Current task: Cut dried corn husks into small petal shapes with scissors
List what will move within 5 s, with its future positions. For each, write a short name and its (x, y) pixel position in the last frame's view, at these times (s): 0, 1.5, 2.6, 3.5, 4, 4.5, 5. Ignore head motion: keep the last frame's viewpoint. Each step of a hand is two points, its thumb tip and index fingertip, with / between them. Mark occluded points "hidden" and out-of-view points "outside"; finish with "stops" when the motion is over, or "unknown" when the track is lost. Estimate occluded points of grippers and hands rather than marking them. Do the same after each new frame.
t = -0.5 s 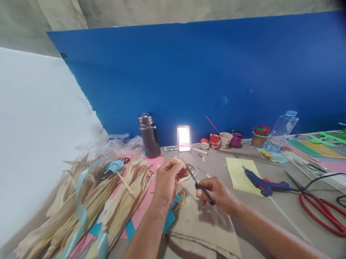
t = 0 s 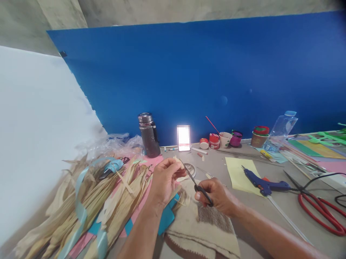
small black-handled scissors: (197, 186) (199, 184) stops
small piece of dried corn husk: (178, 162) (181, 164) (180, 162) (191, 175) hidden hidden hidden
left hand: (183, 165)/(180, 169) (185, 164)/(181, 164) (185, 165)/(181, 166) (193, 175)/(190, 178) (201, 178)/(197, 182) (201, 178)/(200, 183) (199, 177)/(195, 184)
right hand: (193, 196)/(205, 205) (195, 194)/(203, 199) (194, 193)/(205, 205) (197, 192)/(203, 202) (200, 198)/(200, 193) (202, 198)/(206, 192) (200, 195)/(206, 193)

